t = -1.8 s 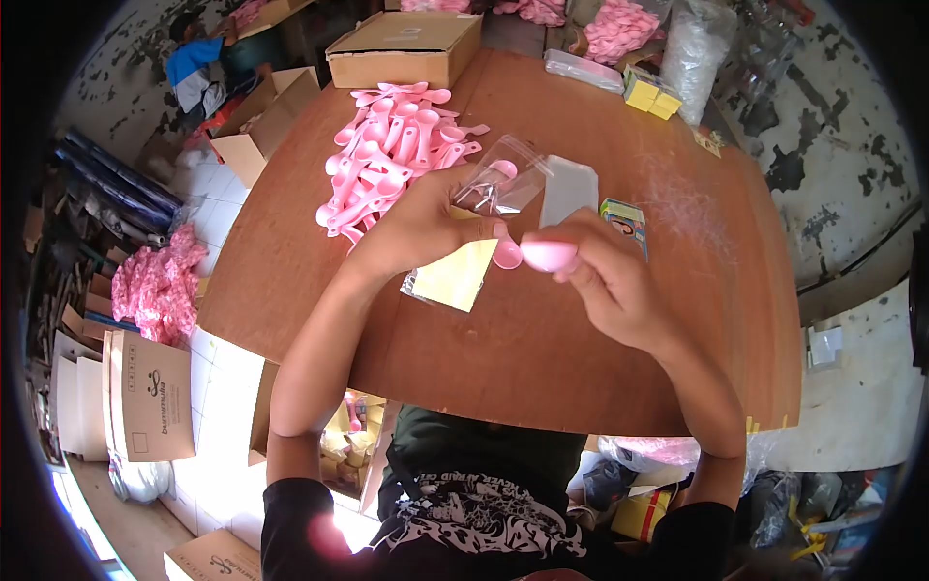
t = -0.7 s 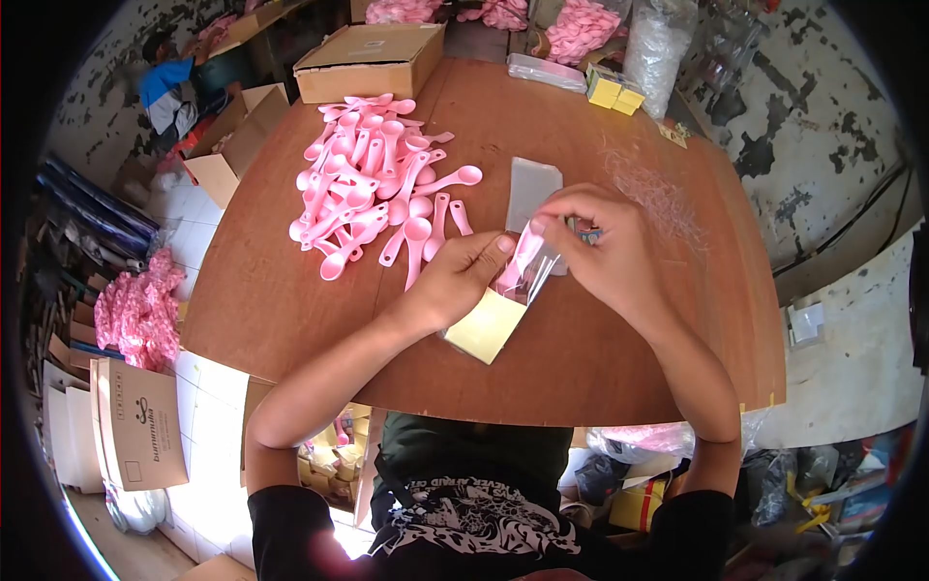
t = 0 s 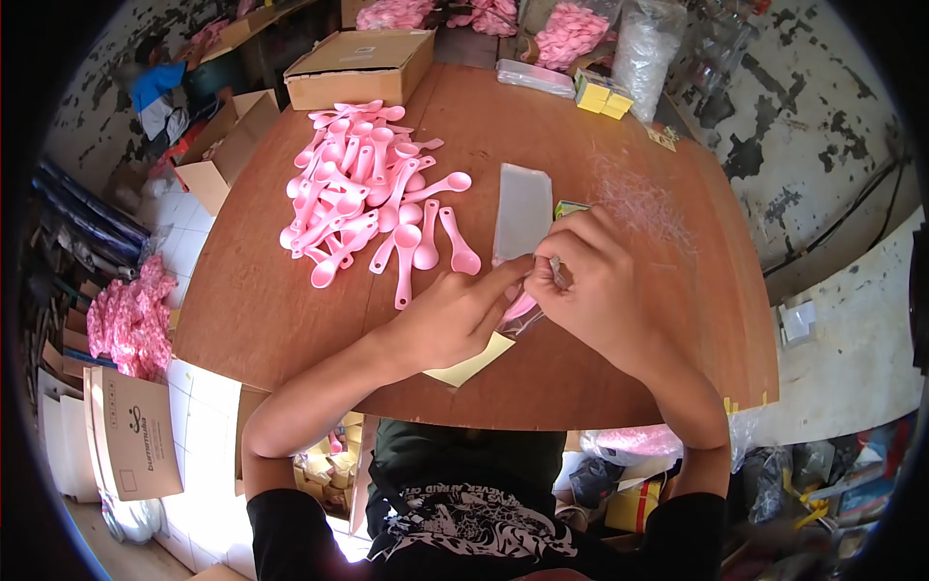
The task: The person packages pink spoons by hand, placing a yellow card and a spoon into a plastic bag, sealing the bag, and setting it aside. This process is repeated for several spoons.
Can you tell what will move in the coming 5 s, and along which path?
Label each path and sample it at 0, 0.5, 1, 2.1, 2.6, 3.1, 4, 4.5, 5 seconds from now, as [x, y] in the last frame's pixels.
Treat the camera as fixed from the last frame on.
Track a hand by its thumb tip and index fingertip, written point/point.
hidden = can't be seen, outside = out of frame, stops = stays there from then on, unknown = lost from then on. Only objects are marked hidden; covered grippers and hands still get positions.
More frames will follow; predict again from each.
pink plastic spoon: [521, 304] [520, 266] [546, 275] [530, 284] [516, 277] [517, 273] hidden hidden hidden
clear plastic bag: [508, 320] [504, 282] [523, 282] [523, 300] [511, 305] [513, 306] [315, 440] hidden hidden
yellow card: [473, 362] [492, 329] [515, 324] [516, 330] [508, 319] [511, 317] [311, 451] hidden hidden
clear plastic bag: hidden hidden hidden hidden hidden hidden [530, 223] [526, 224] [502, 245]
left hand: [502, 294]/[522, 264] [486, 244]/[497, 210] [507, 274]/[502, 201] [525, 284]/[527, 264] [501, 254]/[508, 249] [492, 260]/[505, 257] [297, 450]/[314, 423] [462, 361]/[471, 330] [501, 252]/[501, 245]
right hand: [546, 255]/[548, 251] [650, 200]/[643, 197] [558, 226]/[560, 218] [534, 272]/[525, 264] [539, 268]/[533, 255] [551, 273]/[540, 269] [554, 262]/[551, 252] [544, 245]/[544, 244] [584, 247]/[582, 229]

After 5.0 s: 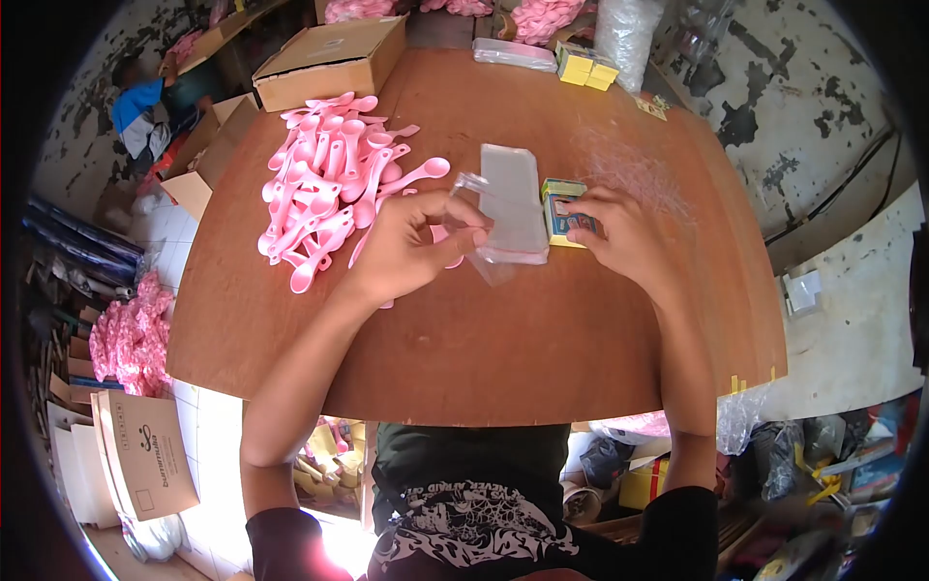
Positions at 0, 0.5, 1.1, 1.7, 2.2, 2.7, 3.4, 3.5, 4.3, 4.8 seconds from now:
pink plastic spoon: [449, 250] [449, 250] [449, 250] [449, 250] [449, 250] [450, 252] [451, 254] [455, 251] [574, 182] [526, 219]
clear plastic bag: [479, 232] [475, 242] [509, 269] [498, 290] [501, 273] [453, 232] [396, 176] [398, 179] [489, 298] [491, 304]
yellow card: [566, 212] [586, 190] [560, 206] [513, 262] [493, 287] [438, 268] [393, 218] [394, 223] [468, 324] [481, 330]
left hand: [480, 240]/[478, 232] [467, 228]/[469, 207] [497, 277]/[507, 256] [507, 280]/[511, 267] [522, 241]/[531, 235] [459, 210]/[458, 181] [402, 160]/[387, 136] [404, 161]/[390, 139] [509, 283]/[515, 240] [515, 261]/[523, 245]
right hand: [573, 227]/[570, 207] [627, 174]/[621, 173] [607, 183]/[592, 186] [544, 230]/[541, 227] [539, 260]/[525, 247] [537, 212]/[528, 207] [436, 222]/[435, 211] [447, 221]/[447, 212] [577, 178]/[620, 129] [529, 217]/[561, 166]

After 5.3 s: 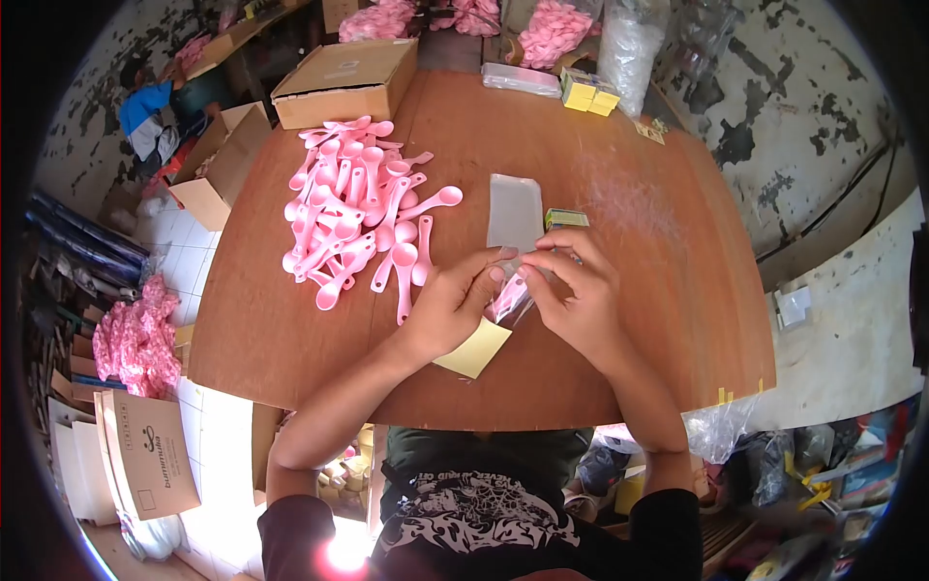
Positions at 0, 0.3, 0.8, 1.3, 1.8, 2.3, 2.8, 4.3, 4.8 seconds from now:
pink plastic spoon: [508, 298] [512, 308] [524, 292] [516, 303] [516, 274] [519, 278] [515, 276] [535, 276] [523, 272]
clear plastic bag: [491, 317] [496, 335] [511, 299] [500, 320] [503, 277] [505, 282] [502, 279] [525, 291] [511, 290]
yellow card: [473, 347] [474, 361] [487, 333] [482, 352] [495, 321] [495, 325] [491, 323] [519, 308] [507, 309]
left hand: [500, 266]/[511, 262] [507, 291]/[516, 272] [492, 274]/[511, 241] [504, 292]/[516, 256] [483, 261]/[488, 226] [491, 265]/[499, 233] [487, 261]/[493, 229] [528, 321]/[529, 250] [494, 260]/[498, 253]
right hand: [527, 263]/[532, 257] [531, 276]/[532, 267] [645, 219]/[643, 212] [533, 260]/[540, 253] [683, 203]/[675, 199] [573, 224]/[561, 224] [576, 241]/[566, 224] [552, 230]/[548, 233] [533, 261]/[525, 256]

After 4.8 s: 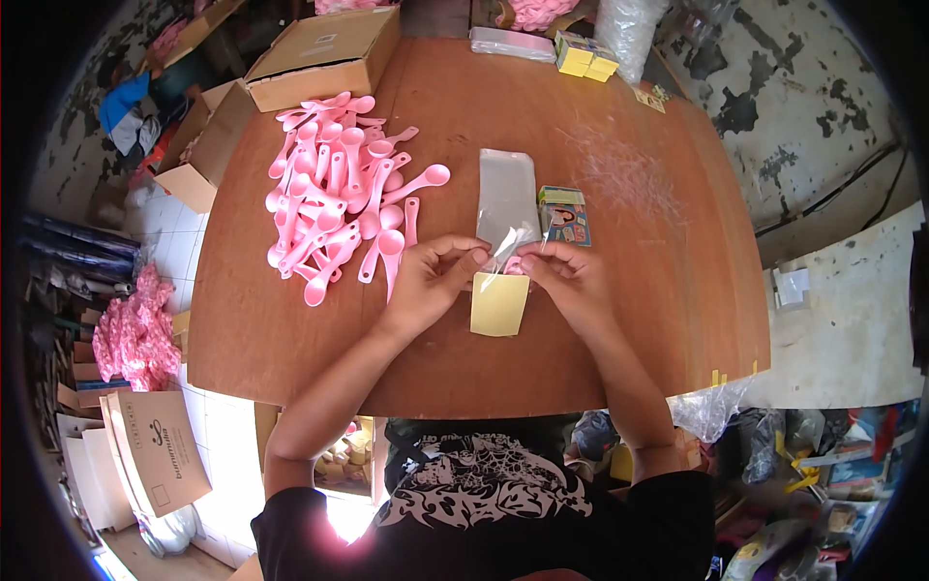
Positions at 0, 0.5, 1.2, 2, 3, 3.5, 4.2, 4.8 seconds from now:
clear plastic bag: [502, 283] [498, 292] [489, 288] [338, 447] hidden hidden hidden hidden
yellow card: [498, 304] [494, 299] [486, 296] [332, 464] hidden hidden hidden hidden
clear plastic bag: hidden hidden hidden [507, 210] [487, 278] [457, 255] [477, 300] [478, 325]
yellow card: hidden hidden [566, 216] [566, 216] [563, 224] [577, 214] [511, 265] [453, 352]
left hand: [484, 254]/[487, 243] [470, 254]/[483, 246] [475, 260]/[478, 244] [336, 473]/[336, 431] [478, 288]/[479, 284] [454, 245]/[456, 224] [489, 290]/[497, 269] [506, 284]/[520, 264]
right hand: [525, 254]/[517, 247] [532, 256]/[522, 251] [513, 281]/[513, 253] [526, 255]/[527, 245] [568, 244]/[567, 227] [592, 221]/[594, 212] [549, 238]/[550, 237] [500, 321]/[495, 307]

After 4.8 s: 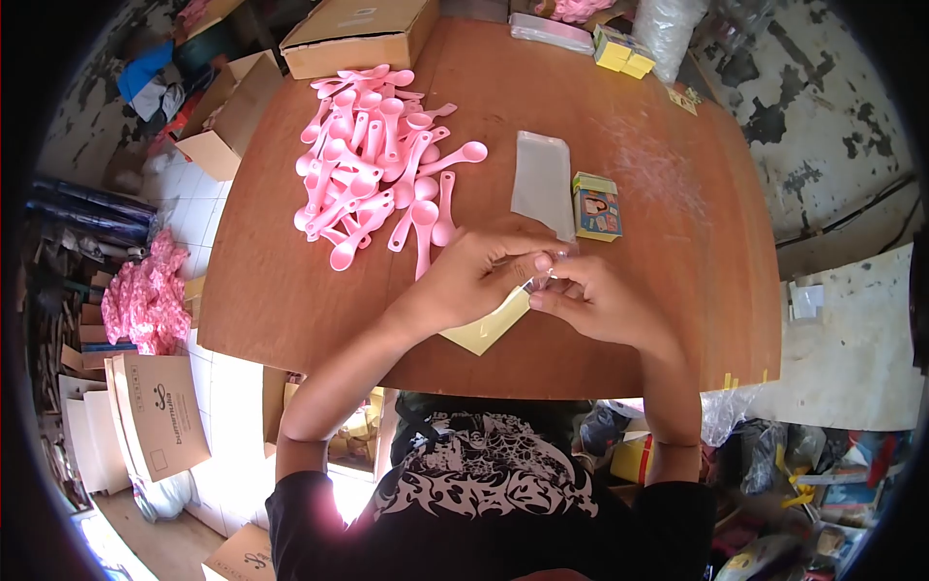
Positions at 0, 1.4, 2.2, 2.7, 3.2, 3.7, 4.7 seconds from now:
pink plastic spoon: [444, 209] [541, 172] [490, 279] [504, 308] [545, 341] [533, 343] [566, 309]
clear plastic bag: [508, 302] [466, 295] [482, 288] [496, 305] [520, 323] [526, 334] [536, 294]
yellow card: [488, 324] [451, 326] [469, 332] [479, 353] [489, 377] [502, 365] [527, 341]
left hand: [548, 259]/[560, 243] [487, 304]/[491, 254] [472, 250]/[493, 248] [488, 297]/[498, 270] [509, 304]/[538, 277] [507, 333]/[532, 303] [515, 282]/[519, 234]
right hand: [536, 297]/[531, 283] [544, 160]/[568, 108] [502, 242]/[505, 221] [529, 272]/[531, 261] [583, 291]/[587, 282] [561, 304]/[560, 296] [584, 280]/[583, 248]

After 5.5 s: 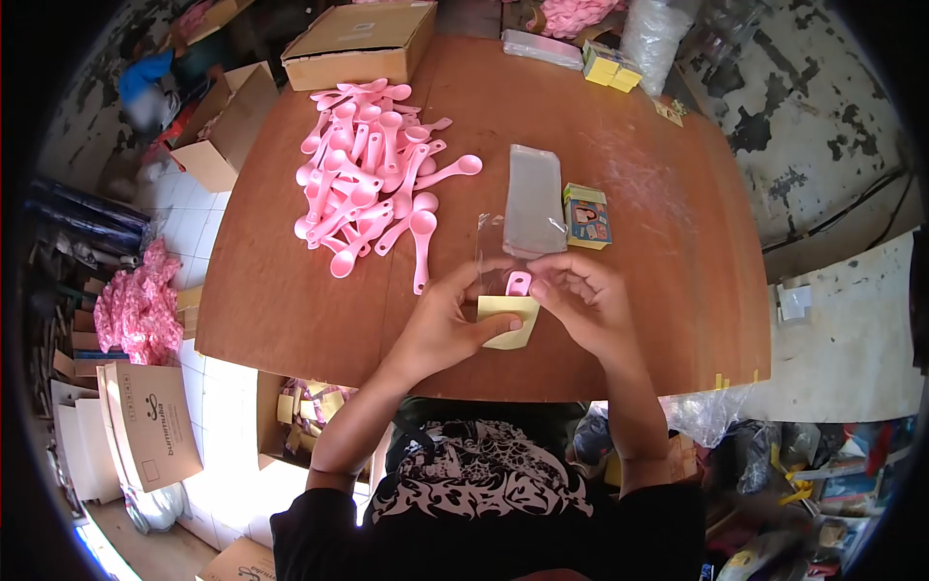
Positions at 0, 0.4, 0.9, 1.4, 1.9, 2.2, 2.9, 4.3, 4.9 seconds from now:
pink plastic spoon: [517, 286] [516, 299] [516, 302] [514, 305] [509, 317] [428, 409] hidden hidden hidden
clear plastic bag: [505, 286] [509, 303] [509, 332] [504, 327] [493, 332] [416, 417] hidden hidden hidden
yellow card: [507, 321] [509, 334] [505, 346] [501, 340] [493, 350] [415, 434] hidden hidden hidden
clear plastic bag: hidden hidden hidden hidden [538, 202] [538, 202] [533, 202] [493, 274] [504, 305]
yellow card: hidden hidden hidden hidden [590, 219] [590, 219] [590, 219] [588, 219] [553, 249]
left hand: [519, 318]/[514, 262] [487, 281]/[492, 271] [476, 291]/[489, 283] [474, 292]/[489, 285] [503, 341]/[495, 264] [432, 436]/[439, 393] [315, 421]/[292, 407] [493, 275]/[491, 250] [507, 299]/[511, 274]
right hand: [532, 283]/[530, 265] [536, 286]/[528, 277] [547, 298]/[535, 291] [549, 304]/[530, 298] [523, 332]/[528, 312] [531, 329]/[527, 307] [536, 236]/[541, 231] [603, 243]/[601, 227] [601, 235]/[599, 231]

